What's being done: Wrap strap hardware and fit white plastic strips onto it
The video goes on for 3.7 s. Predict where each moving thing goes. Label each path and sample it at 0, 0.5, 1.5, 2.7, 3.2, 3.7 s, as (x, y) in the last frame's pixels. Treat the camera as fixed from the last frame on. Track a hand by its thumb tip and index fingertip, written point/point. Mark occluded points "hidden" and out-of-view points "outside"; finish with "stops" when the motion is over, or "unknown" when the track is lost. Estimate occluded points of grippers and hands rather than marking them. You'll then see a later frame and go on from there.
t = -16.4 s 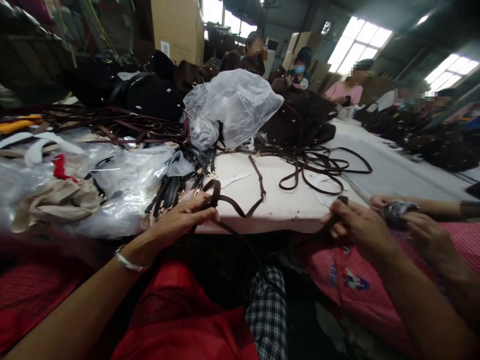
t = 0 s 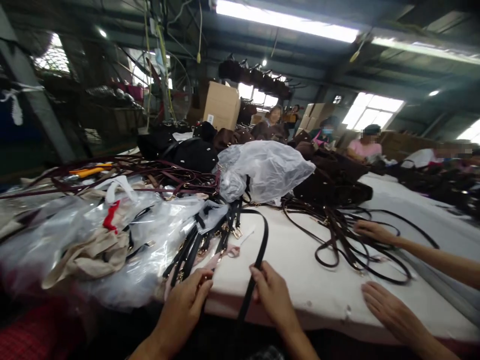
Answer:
black strap with gold clasps: (262, 248) (268, 208) (268, 217) (263, 220) stops
pink fabric strip: (217, 259) (216, 258) (247, 244) (230, 240) stops
left hand: (212, 280)/(216, 276) (206, 279)/(207, 280) (234, 277)/(241, 265) (196, 265)/(206, 262) (182, 237)/(181, 238) (146, 259)/(153, 265)
right hand: (254, 268)/(250, 277) (267, 217)/(270, 215) (279, 229)/(279, 229) unknown

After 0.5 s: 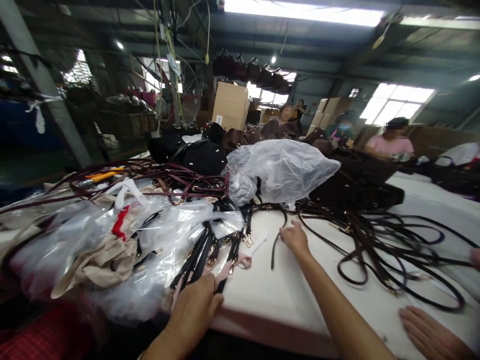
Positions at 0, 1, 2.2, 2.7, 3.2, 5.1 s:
black strap with gold clasps: (282, 214) (282, 223) (276, 227) stops
pink fabric strip: (226, 269) (259, 255) (240, 250) stops
left hand: (215, 294)/(216, 295) (245, 295)/(253, 280) (204, 279)/(214, 276) (190, 246)/(189, 247) (151, 272)/(159, 278) outside
right hand: (281, 225)/(285, 222) (294, 237)/(294, 237) unknown

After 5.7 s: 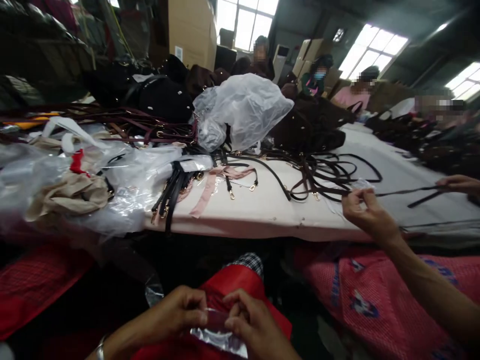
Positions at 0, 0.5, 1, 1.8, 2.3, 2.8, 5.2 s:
dark brown strap: hidden (218, 337) (218, 337) (200, 332) (191, 329) (201, 322) (224, 306)
small clear plastic wrap: (217, 334) (190, 325) (201, 325) (198, 326) (138, 340) (168, 333) (212, 308)
left hand: (209, 318)/(201, 322) (161, 311)/(150, 320) (147, 304)/(157, 296) (204, 311)/(198, 324) (143, 332)/(136, 340) (166, 328)/(171, 329) (219, 294)/(219, 301)
right hand: (229, 326)/(221, 313) (237, 333)/(231, 327) (235, 324)/(234, 328) (208, 310)/(212, 331) (211, 342)/(203, 332) (288, 232)/(290, 241) unknown

